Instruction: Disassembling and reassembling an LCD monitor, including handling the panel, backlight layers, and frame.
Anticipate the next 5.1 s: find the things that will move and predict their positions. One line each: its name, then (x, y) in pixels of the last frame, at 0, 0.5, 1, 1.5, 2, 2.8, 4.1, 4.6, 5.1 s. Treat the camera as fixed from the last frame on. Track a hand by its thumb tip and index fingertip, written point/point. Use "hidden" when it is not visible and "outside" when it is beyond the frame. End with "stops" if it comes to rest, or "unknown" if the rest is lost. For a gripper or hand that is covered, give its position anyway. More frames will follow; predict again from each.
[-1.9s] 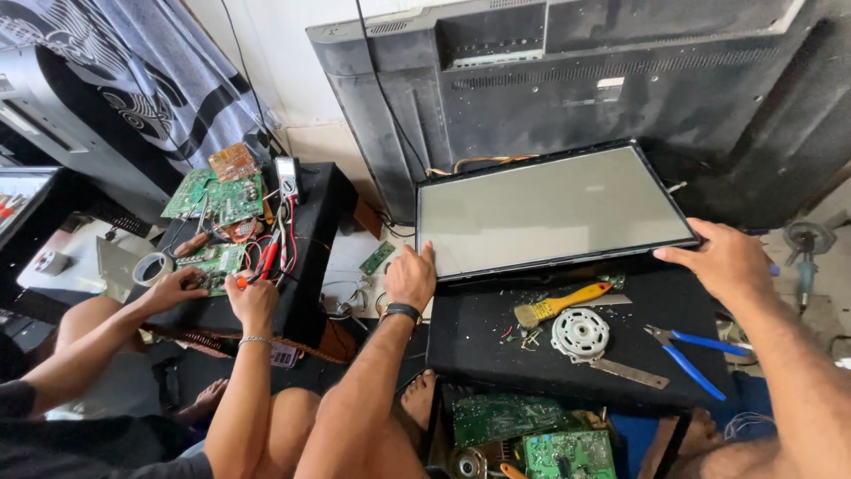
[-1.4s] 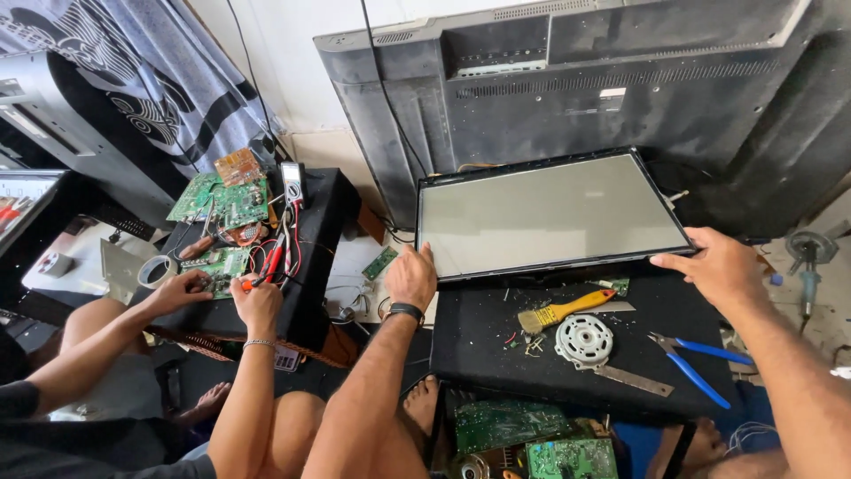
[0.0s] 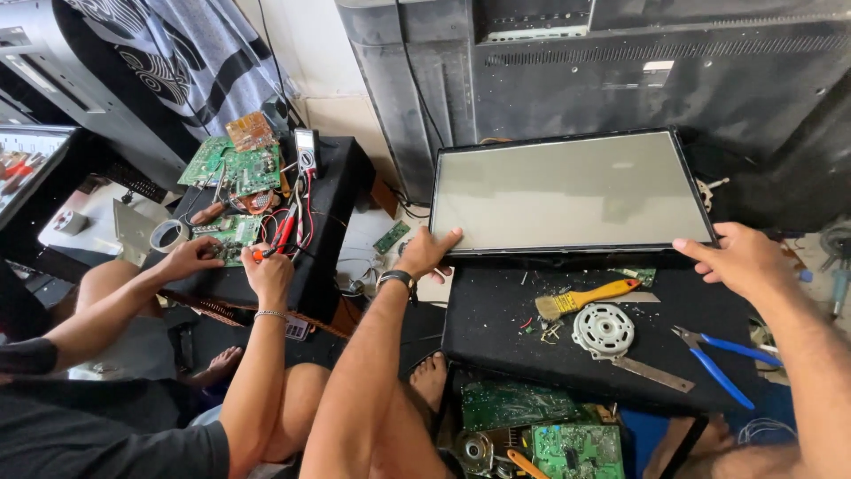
black LG bezel frame: (569, 436) (569, 436) (569, 436) (569, 436) (569, 436) (569, 436) (572, 438) (587, 466) (579, 444)
left hand: (462, 234)/(446, 251) (450, 232)/(442, 241) (451, 226)/(441, 232) (452, 228)/(442, 232) (441, 224)/(418, 223) (425, 230)/(408, 238) (470, 363)/(439, 375) (491, 425)/(485, 426) (482, 391)/(479, 401)
right hand: (682, 246)/(700, 246) (686, 239)/(717, 241) (681, 243)/(692, 248) (690, 239)/(703, 238) (667, 242)/(699, 213) outside/(436, 470) outside outside (665, 442)/(693, 457)

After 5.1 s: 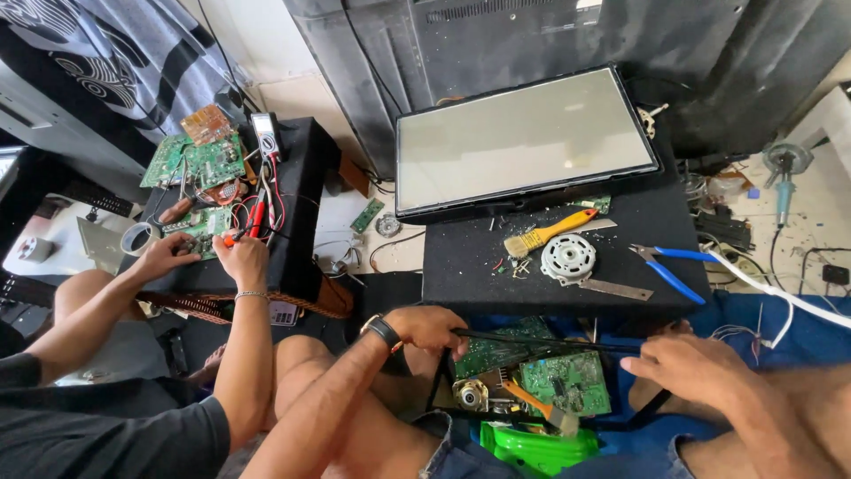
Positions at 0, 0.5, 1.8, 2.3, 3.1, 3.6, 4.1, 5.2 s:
black LG bezel frame: (548, 379) (547, 382) (516, 320) (515, 154) (490, 5) (531, 64) (516, 123) (515, 149)
left hand: (455, 347)/(455, 358) (458, 335)/(458, 347) (383, 201)/(387, 209) (463, 306)/(426, 192) (328, 166)/(356, 185) (334, 173)/(354, 202) (375, 183)/(375, 189) (391, 197)/(387, 202)
right hand: (625, 364)/(653, 374) (641, 372)/(660, 384) (608, 337)/(608, 330) (625, 190)/(604, 208) (750, 53)/(727, 76) (783, 73)/(734, 71) (668, 140)/(672, 131) (648, 172)/(667, 158)

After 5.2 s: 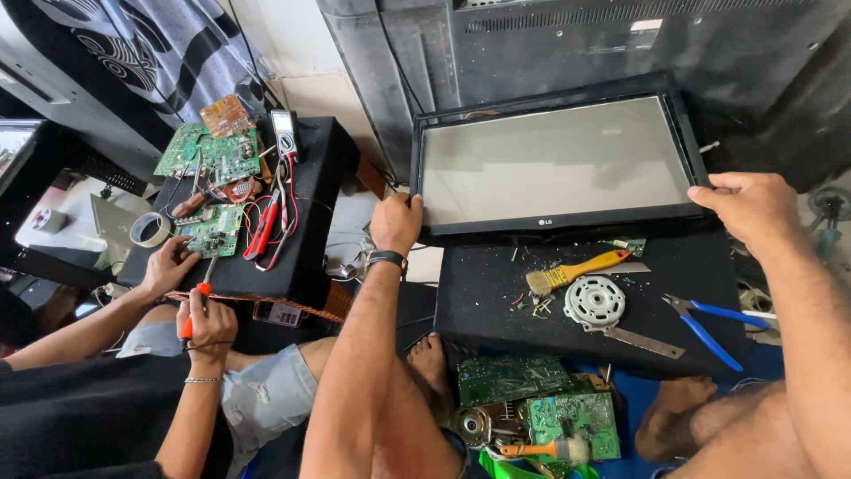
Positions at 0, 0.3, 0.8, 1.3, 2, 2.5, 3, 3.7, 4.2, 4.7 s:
left hand: (415, 198)/(409, 202) (416, 203)/(409, 207) (423, 195)/(415, 214) (424, 200)/(417, 217) (418, 231)/(424, 236) (433, 230)/(434, 233) (437, 232)/(434, 234) (440, 229)/(432, 238) (446, 222)/(401, 183) (535, 245)/(542, 198)
right hand: (697, 195)/(719, 181) (692, 198)/(712, 184) (683, 197)/(691, 202) (688, 198)/(692, 207) (667, 208)/(685, 208) (654, 216)/(672, 209) (656, 219)/(679, 216) (649, 217)/(676, 208) (652, 216)/(682, 208) (656, 219)/(666, 208)

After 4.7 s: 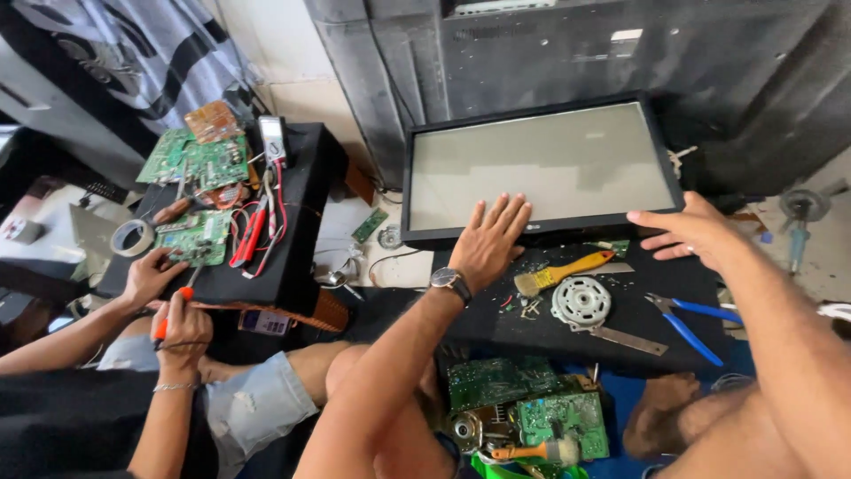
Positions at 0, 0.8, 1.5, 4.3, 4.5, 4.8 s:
left hand: (522, 245)/(527, 199) (514, 241)/(528, 200) (413, 177)/(386, 165) (430, 235)/(417, 221) stops
right hand: (637, 218)/(646, 207) (631, 210)/(669, 194) (635, 215)/(644, 207) unknown

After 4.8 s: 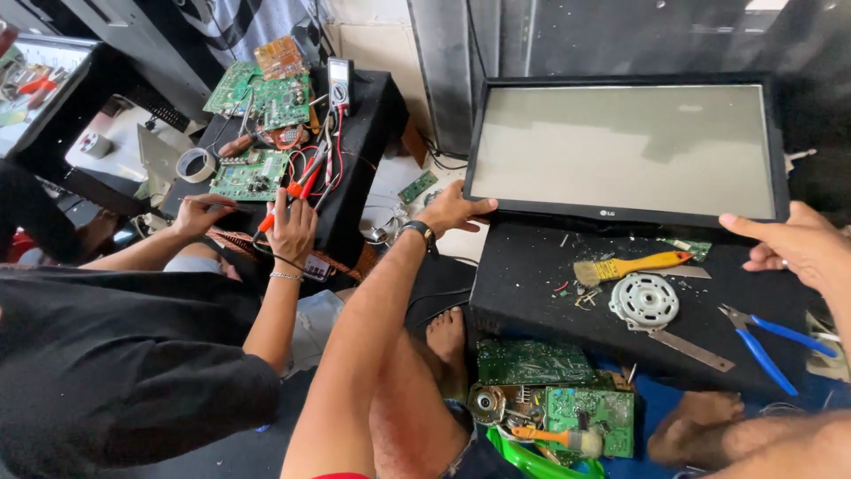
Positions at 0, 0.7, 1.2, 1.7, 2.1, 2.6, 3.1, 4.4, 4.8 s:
LCD monitor with grey screen: (622, 148) (628, 145) (613, 160) (605, 162) (558, 164) (581, 174) (588, 176) (599, 176) (618, 161)
black LG bezel frame: (622, 148) (628, 145) (613, 160) (605, 162) (558, 164) (581, 174) (588, 176) (599, 176) (618, 161)
left hand: (494, 204)/(478, 192) (497, 200)/(492, 199) (468, 155)/(462, 174) (470, 165)/(471, 174) (424, 170)/(423, 184) (455, 168)/(448, 181) (463, 169)/(454, 179) (457, 160)/(459, 177) (462, 145)/(468, 168)
right hand: (728, 221)/(748, 227) (749, 225)/(742, 213) (785, 176)/(777, 205) (760, 185)/(760, 200) (725, 173)/(708, 191) (752, 201)/(732, 224) (756, 200)/(737, 215) (751, 178)/(746, 194) (785, 158)/(772, 181)

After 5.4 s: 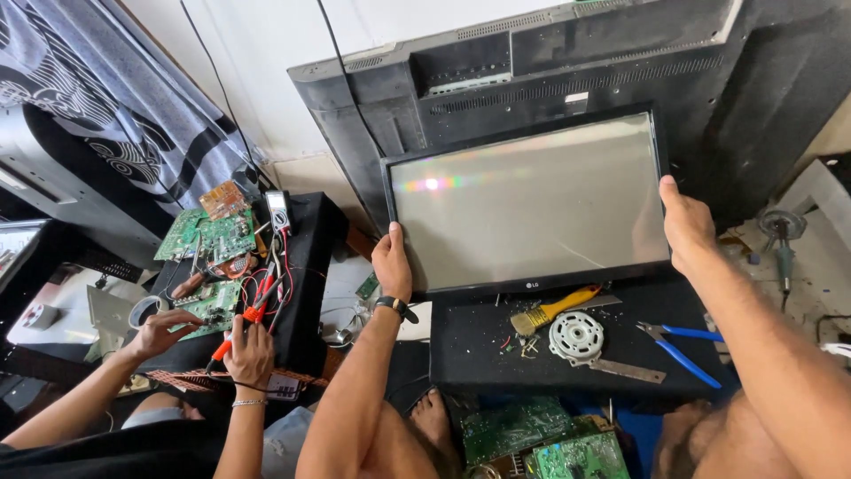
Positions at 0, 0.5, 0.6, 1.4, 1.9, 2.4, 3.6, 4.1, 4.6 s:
LCD monitor with grey screen: (528, 206) (529, 210) (528, 209) (533, 216) (538, 225) (517, 223) (556, 240) (555, 236) (547, 241)
black LG bezel frame: (528, 206) (529, 210) (528, 209) (533, 216) (538, 225) (517, 223) (556, 240) (555, 236) (547, 241)
left hand: (394, 229)/(409, 246) (391, 229)/(409, 246) (390, 228)/(407, 244) (386, 230)/(404, 252) (382, 234)/(400, 258) (366, 207)/(383, 211) (367, 215)/(381, 238) (373, 226)/(399, 239) (352, 240)/(377, 236)
right hand: (672, 183)/(662, 206) (671, 179)/(661, 201) (670, 179)/(658, 204) (696, 168)/(679, 183) (728, 147)/(693, 163) (716, 146)/(682, 180) (737, 154)/(717, 155) unknown

